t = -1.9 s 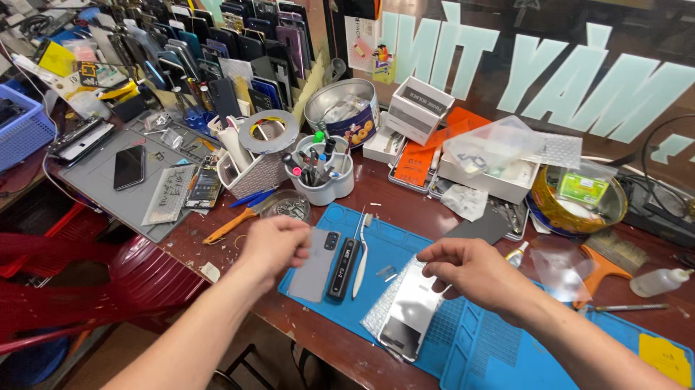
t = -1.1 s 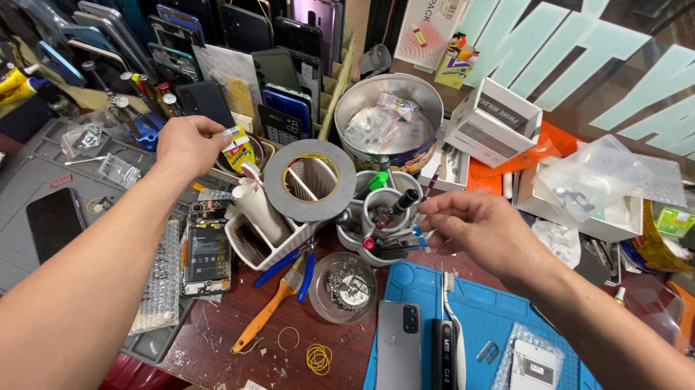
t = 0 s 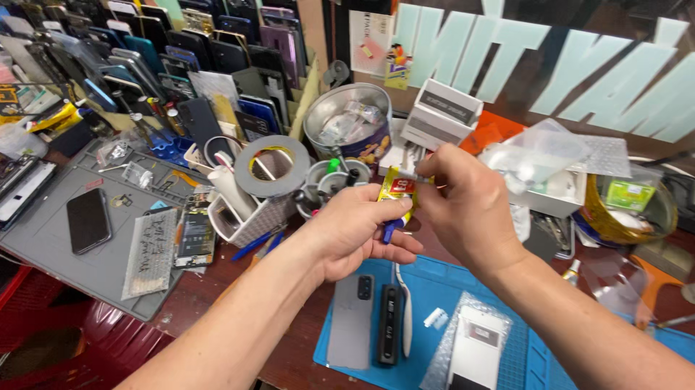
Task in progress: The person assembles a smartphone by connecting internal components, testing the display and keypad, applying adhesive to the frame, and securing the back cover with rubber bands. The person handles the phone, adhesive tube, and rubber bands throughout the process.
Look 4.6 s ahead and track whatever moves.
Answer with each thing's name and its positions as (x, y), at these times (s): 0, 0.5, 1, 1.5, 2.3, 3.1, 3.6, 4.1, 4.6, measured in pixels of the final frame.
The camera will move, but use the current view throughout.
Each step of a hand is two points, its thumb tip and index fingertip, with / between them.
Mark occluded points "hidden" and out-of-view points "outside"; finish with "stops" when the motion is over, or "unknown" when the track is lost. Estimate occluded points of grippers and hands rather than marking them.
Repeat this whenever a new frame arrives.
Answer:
yellow adhesive tube with blue nozzle: (397, 195) (565, 315) (592, 311) (521, 294) (581, 303) outside outside outside outside
small blue tube cap: (387, 236) (489, 269) (565, 294) (500, 293) (563, 291) outside outside hidden hidden
bunch of yellow rubber bands: (282, 320) (282, 320) (282, 320) (275, 314) (288, 304) (600, 363) stops
left hand: (409, 197)/(416, 206) (567, 333)/(560, 333) (542, 309)/(539, 288) (270, 320)/(264, 302) (288, 302)/(278, 291) (604, 342)/(610, 333) outside outside outside
right hand: (419, 181)/(426, 173) (565, 331)/(567, 296) (586, 324)/(579, 314) (521, 312)/(509, 299) (579, 317)/(567, 306) outside outside outside outside

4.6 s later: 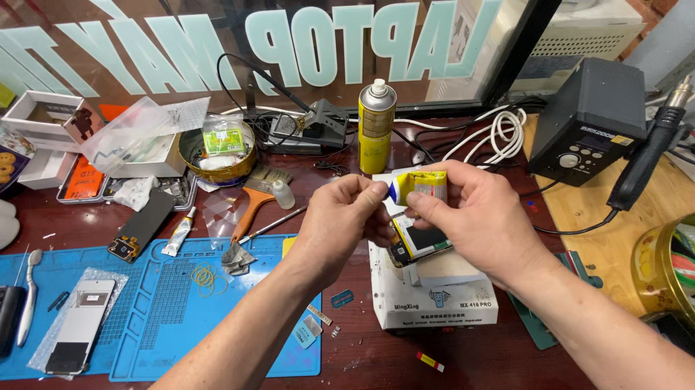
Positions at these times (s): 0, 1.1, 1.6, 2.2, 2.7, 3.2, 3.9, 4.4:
yellow adhesive tube with blue nozzle: (419, 187) (501, 152) (533, 188) (520, 189) (521, 189) (527, 194) (541, 211) (552, 226)
left hand: (382, 186)/(386, 202) (265, 218)/(264, 228) (363, 207)/(353, 190) (459, 258)/(447, 228) (458, 256)/(447, 227) stops
right hand: (413, 197)/(409, 185) (493, 152)/(493, 145) (523, 189)/(531, 187) (508, 185)/(519, 186) (511, 186)/(516, 185) (517, 190)/(521, 190) (529, 207)/(531, 207) (540, 223)/(541, 221)

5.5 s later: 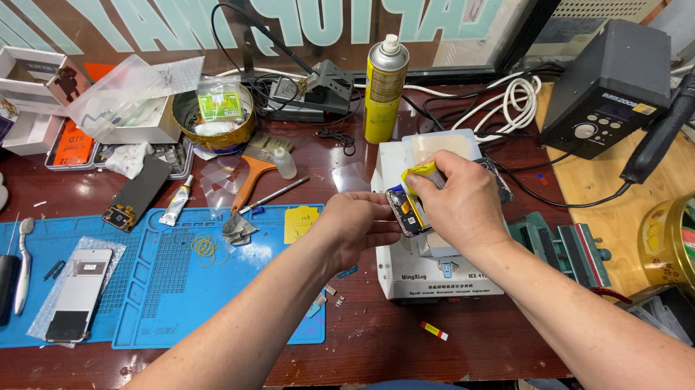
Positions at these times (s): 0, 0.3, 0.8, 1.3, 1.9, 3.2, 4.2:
yellow adhesive tube with blue nozzle: (421, 179) (421, 178) (424, 184) (432, 202) (446, 216) (465, 218) (469, 214)
left hand: (387, 205)/(395, 204) (389, 206)/(397, 206) (389, 205)/(396, 204) (388, 207)/(396, 205) (388, 208)/(395, 207) (404, 212)/(394, 208) (404, 210)/(391, 204)
right hand: (409, 178)/(420, 174) (409, 177)/(418, 175) (413, 184)/(418, 183) (422, 202)/(428, 195) (435, 218)/(436, 215) (450, 218)/(454, 214) (456, 215)/(459, 211)

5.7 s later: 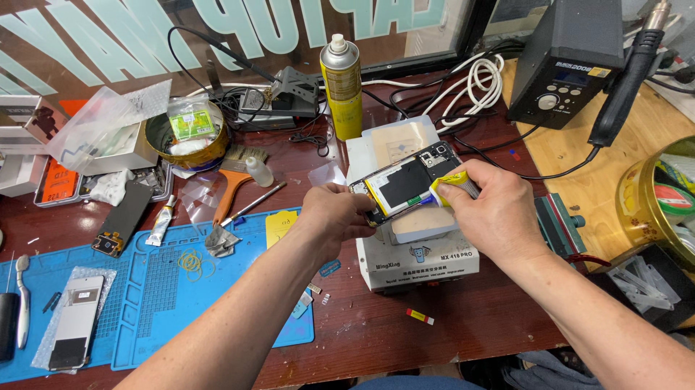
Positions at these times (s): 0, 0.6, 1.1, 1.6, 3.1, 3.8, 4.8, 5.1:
yellow adhesive tube with blue nozzle: (452, 186) (466, 180) (484, 175) (501, 167) (357, 148) (366, 144) (406, 127) (421, 121)
right hand: (440, 187)/(445, 181) (455, 183)/(461, 176) (472, 175)/(477, 171) (488, 168)/(495, 162) (351, 154)/(352, 145) (360, 149)/(363, 141) (400, 133)/(404, 127) (414, 127)/(418, 120)

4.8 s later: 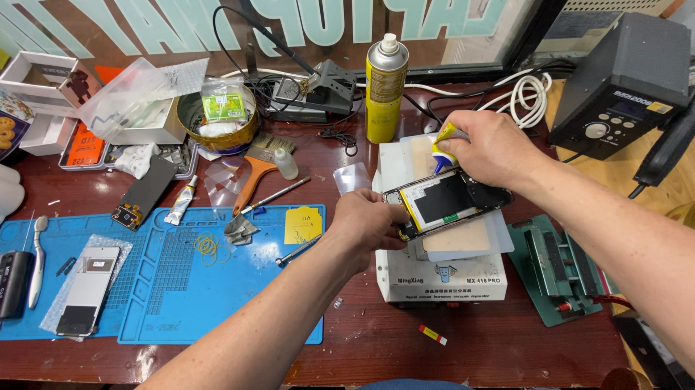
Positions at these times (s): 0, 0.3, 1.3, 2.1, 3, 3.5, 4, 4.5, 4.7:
yellow adhesive tube with blue nozzle: (448, 141) (464, 136) (503, 127) (505, 127) (529, 150) (547, 170) (379, 192) (195, 201) (183, 216)
left hand: (406, 214)/(392, 206) (406, 214)/(393, 207) (405, 213)/(393, 210) (406, 214)/(393, 210) (405, 215)/(393, 210) (405, 211)/(395, 211) (388, 210)/(398, 195) (195, 192)/(209, 194) (182, 212)/(193, 209)
right hand: (441, 146)/(445, 140) (456, 141)/(461, 135) (496, 128)/(498, 120) (500, 130)/(504, 125) (520, 151)/(527, 144) (538, 167)/(540, 164) (395, 192)/(383, 182) (300, 249)/(301, 239) (355, 294)/(346, 282)

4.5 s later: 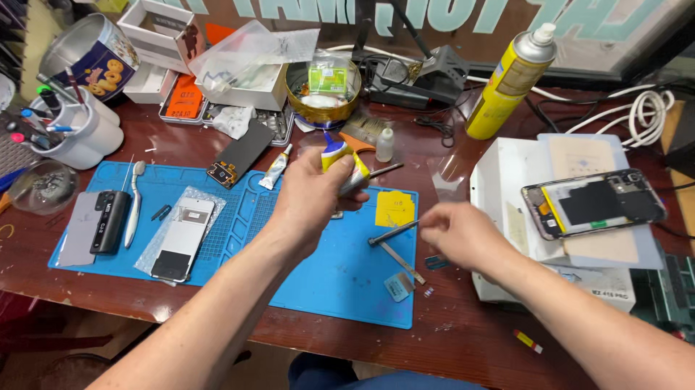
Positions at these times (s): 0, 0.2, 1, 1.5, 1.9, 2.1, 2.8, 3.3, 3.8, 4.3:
yellow adhesive tube with blue nozzle: (344, 166) (314, 179) (212, 191) (222, 211) (288, 173) (304, 160) (546, 142) (569, 150) (554, 151) (538, 156)
small blue tube cap: (355, 185) (355, 185) (355, 185) (355, 185) (358, 153) (359, 137) (663, 18) (649, 55) (624, 62) (629, 59)
left hand: (350, 157)/(354, 161) (318, 174)/(321, 174) (216, 186)/(206, 178) (223, 207)/(222, 201) (286, 162)/(294, 162) (303, 148)/(315, 139) (572, 122)/(571, 88) (598, 138)/(590, 110) (581, 139)/(576, 109) (566, 145)/(561, 115)
right hand: (420, 232)/(416, 221) (454, 285)/(441, 272) (359, 187)/(369, 192) (359, 174)/(362, 171) (350, 179)/(353, 165) (355, 138)/(355, 129) outside outside/(686, 21) (669, 46)/(656, 31) (637, 61)/(648, 43)

